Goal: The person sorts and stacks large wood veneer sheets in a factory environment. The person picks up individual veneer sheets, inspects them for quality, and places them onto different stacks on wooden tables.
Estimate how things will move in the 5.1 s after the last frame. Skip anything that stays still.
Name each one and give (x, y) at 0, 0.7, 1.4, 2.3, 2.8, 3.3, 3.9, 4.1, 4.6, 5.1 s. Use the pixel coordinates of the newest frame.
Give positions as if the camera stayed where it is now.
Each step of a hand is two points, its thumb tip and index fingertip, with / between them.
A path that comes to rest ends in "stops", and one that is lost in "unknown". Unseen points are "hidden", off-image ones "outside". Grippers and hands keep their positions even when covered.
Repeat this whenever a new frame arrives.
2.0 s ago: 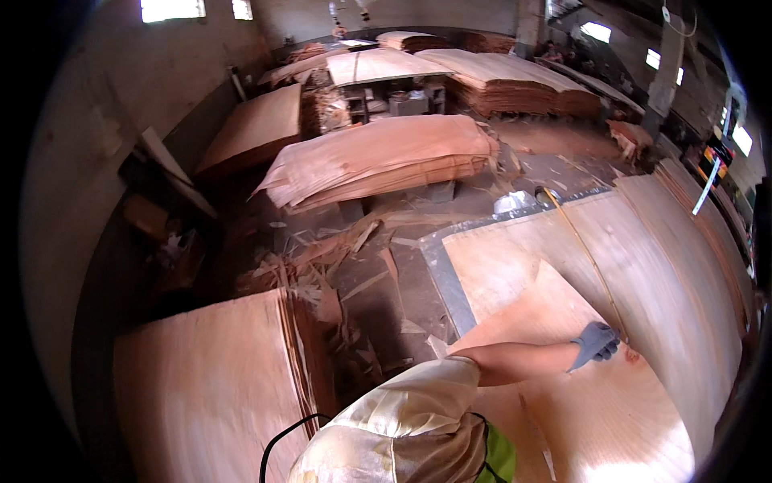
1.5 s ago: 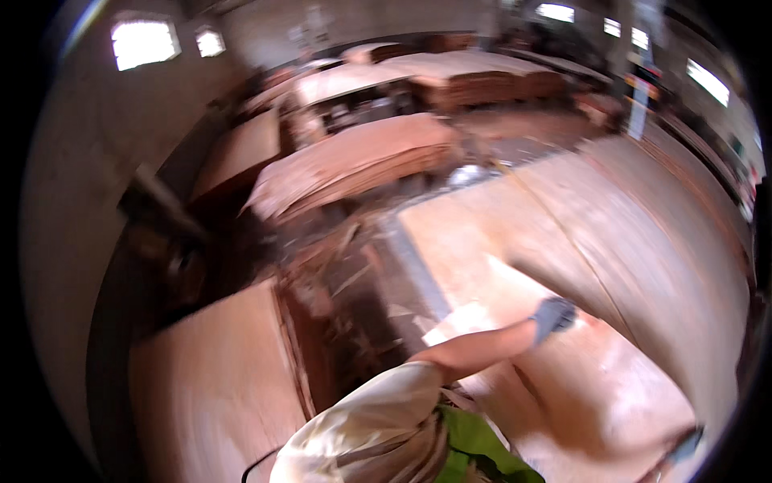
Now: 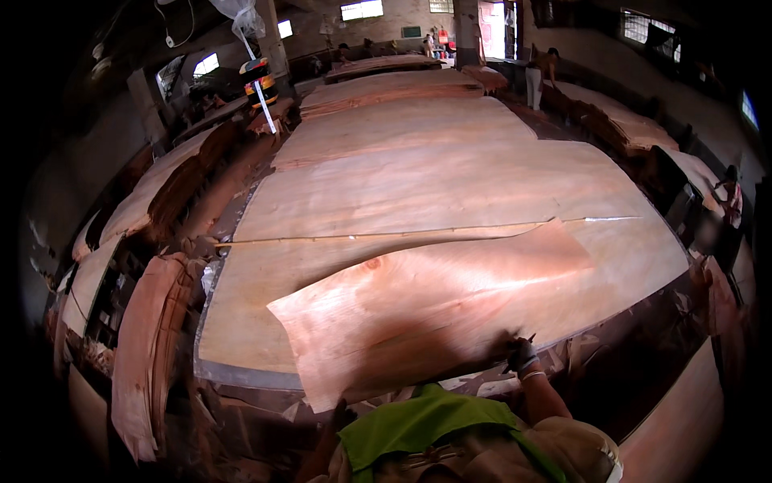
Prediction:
thin reddish veneer sheet with a knot and split: (428, 308) (429, 310) (428, 309) (425, 315) (404, 305) (402, 265) (443, 297) (451, 308) stops
small dark utility knife: (519, 353) (490, 142) (518, 338) (519, 340) (522, 303) (583, 248) (559, 302) (559, 307) (564, 312) (560, 314)
left hand: (343, 399)/(348, 402) (335, 390)/(340, 396) (328, 346)/(323, 346) (305, 338)/(310, 338) (293, 308)/(300, 309) (276, 279)/(286, 278) (354, 354)/(352, 349) (352, 364)/(354, 358) (369, 375)/(371, 376) (364, 369)/(359, 374)
right hand: (518, 336)/(511, 341) (481, 127)/(475, 122) (531, 317)/(510, 322) (531, 312)/(510, 321) (517, 289)/(520, 294) (580, 226)/(582, 240) (553, 283)/(555, 288) (552, 290)/(553, 295) (556, 298)/(552, 302) (552, 295)/(551, 302)

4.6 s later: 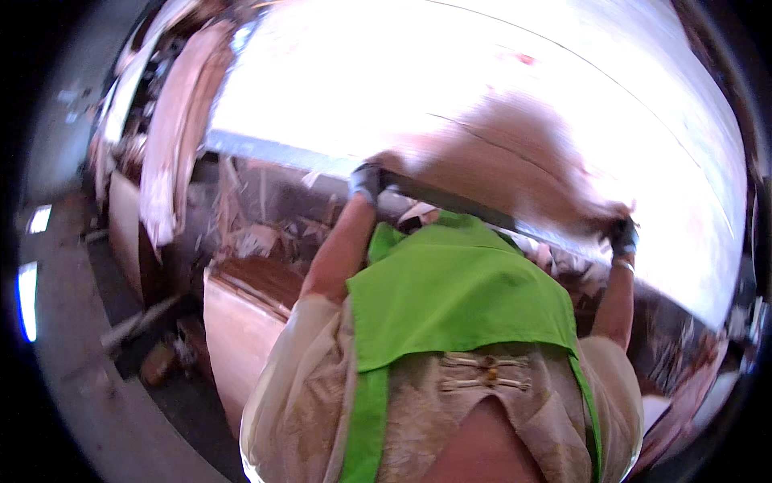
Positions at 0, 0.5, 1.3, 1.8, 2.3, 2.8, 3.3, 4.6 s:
small dark utility knife: (619, 232) (616, 233) (627, 242) (407, 142) (361, 145) (378, 138) (440, 127) (543, 182)
left hand: (386, 166)/(389, 167) (382, 159)/(375, 162) (418, 183)/(409, 151) (386, 165)/(379, 153) (381, 161)/(369, 155) (378, 162)/(364, 154) (376, 149)/(362, 132) (463, 166)/(470, 142)
right hand: (623, 211)/(616, 210) (622, 206)/(616, 212) (633, 224)/(632, 222) (416, 147)/(418, 142) (369, 142)/(370, 137) (383, 139)/(391, 131) (448, 129)/(454, 122) (544, 187)/(546, 177)

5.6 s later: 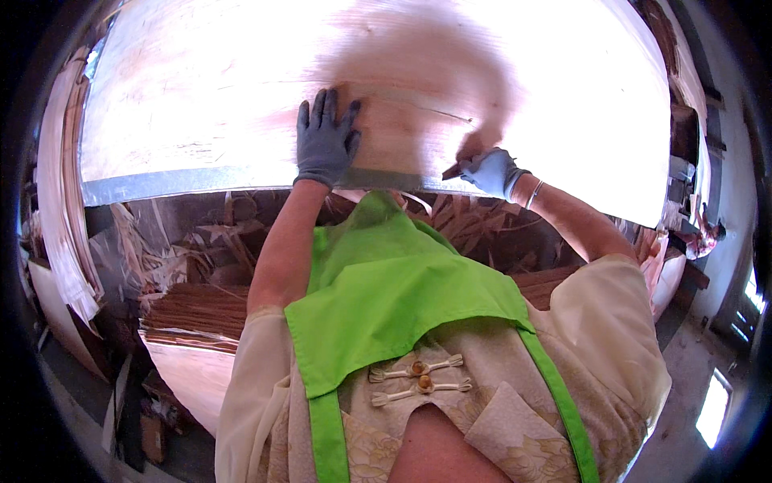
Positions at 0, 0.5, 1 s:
small dark utility knife: (458, 169) (483, 147) (520, 120)
right hand: (469, 173)/(467, 169) (494, 149)/(497, 141) (523, 122)/(525, 116)

